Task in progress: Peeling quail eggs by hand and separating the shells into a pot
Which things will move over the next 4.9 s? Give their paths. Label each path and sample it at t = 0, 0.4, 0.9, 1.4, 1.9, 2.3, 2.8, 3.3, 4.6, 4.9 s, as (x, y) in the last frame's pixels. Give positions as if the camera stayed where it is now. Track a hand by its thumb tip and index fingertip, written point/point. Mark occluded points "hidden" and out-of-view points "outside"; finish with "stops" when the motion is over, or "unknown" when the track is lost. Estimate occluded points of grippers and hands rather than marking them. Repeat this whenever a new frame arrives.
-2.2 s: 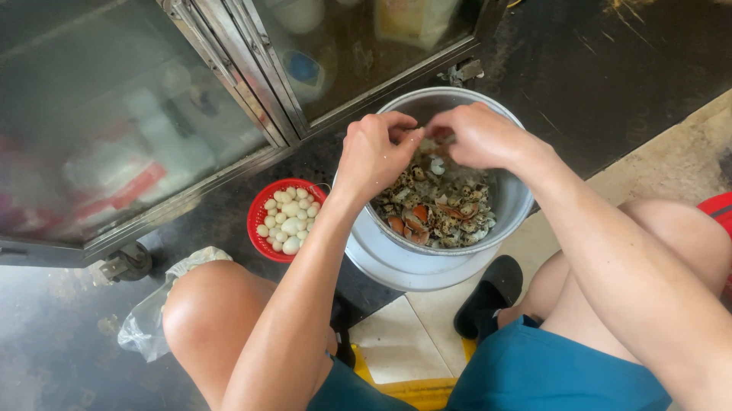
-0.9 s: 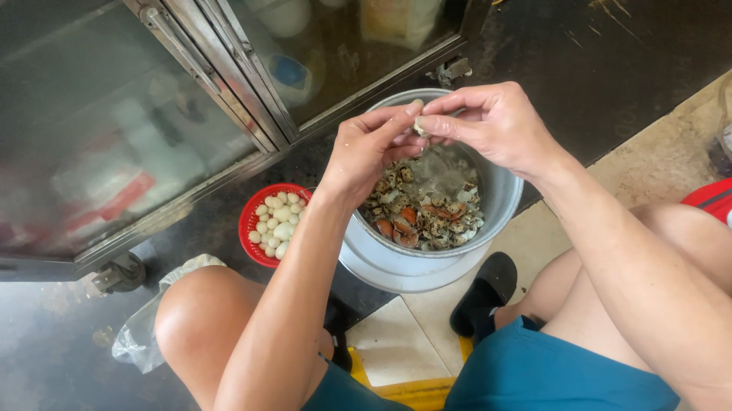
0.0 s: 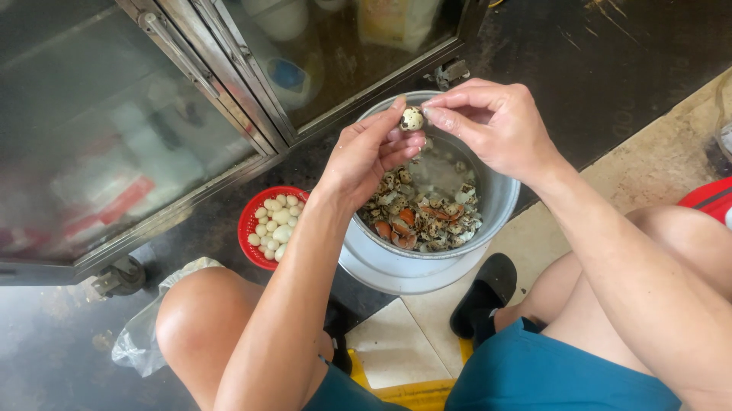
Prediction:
quail egg: (412, 119) (416, 126) (412, 124) (417, 128) (417, 130) (426, 129) (423, 125) (423, 127) (423, 126) (417, 128)
left hand: (405, 102)/(414, 116) (414, 102)/(422, 120) (410, 102)/(414, 126) (414, 109)/(412, 131) (418, 112)/(415, 136) (420, 121)/(430, 118) (421, 126)/(425, 112) (423, 135)/(426, 113) (417, 128)/(421, 109) (425, 130)/(418, 120)
right hand: (427, 116)/(427, 103) (422, 120)/(427, 112) (430, 116)/(422, 118) (434, 119)/(429, 117) (431, 120)/(431, 124) (446, 111)/(446, 108) (440, 126)/(432, 122) (444, 121)/(442, 121) stops

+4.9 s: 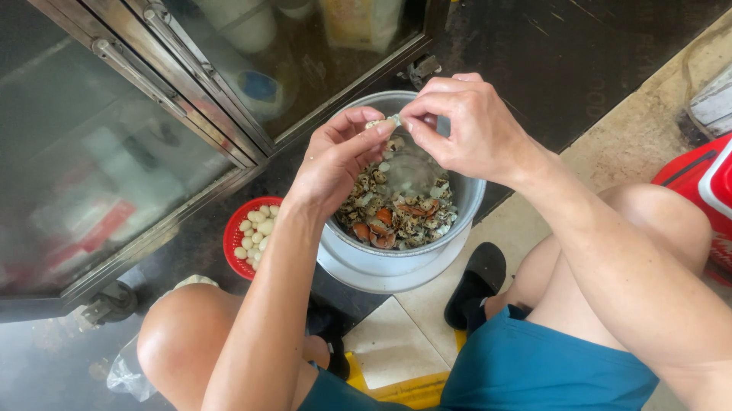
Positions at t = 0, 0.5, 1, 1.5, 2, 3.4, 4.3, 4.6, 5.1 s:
quail egg: (379, 128) (382, 132) (378, 133) (365, 121) (376, 123) (374, 120) (369, 120) (370, 122) (352, 107)
left hand: (386, 130)/(379, 120) (381, 131)/(378, 118) (381, 128)/(377, 117) (369, 120)/(370, 102) (397, 132)/(382, 104) (397, 137)/(386, 109) (388, 131)/(385, 100) (385, 131)/(380, 92) (356, 106)/(353, 91)
right hand: (407, 121)/(404, 124) (407, 112)/(406, 115) (408, 110)/(408, 112) (410, 109)/(410, 110) (407, 122)/(395, 123) (402, 118)/(398, 119) (403, 106)/(407, 110) (410, 98)/(414, 102) (420, 99)/(421, 112)

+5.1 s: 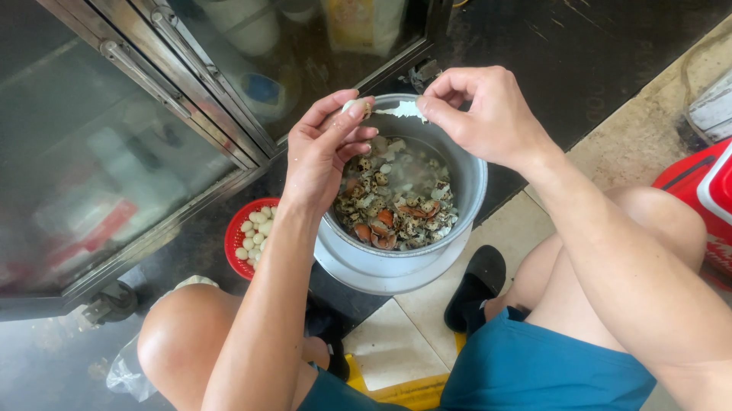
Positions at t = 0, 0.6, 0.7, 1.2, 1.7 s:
quail egg: (356, 110) (374, 136) (375, 135) (383, 131) (380, 129)
left hand: (359, 109)/(357, 93) (382, 109)/(381, 120) (385, 109)/(382, 122) (394, 117)/(386, 118) (374, 120)/(384, 104)
right hand: (422, 102)/(424, 115) (391, 139)/(382, 124) (390, 139)/(380, 124) (393, 132)/(392, 134) (412, 126)/(400, 131)

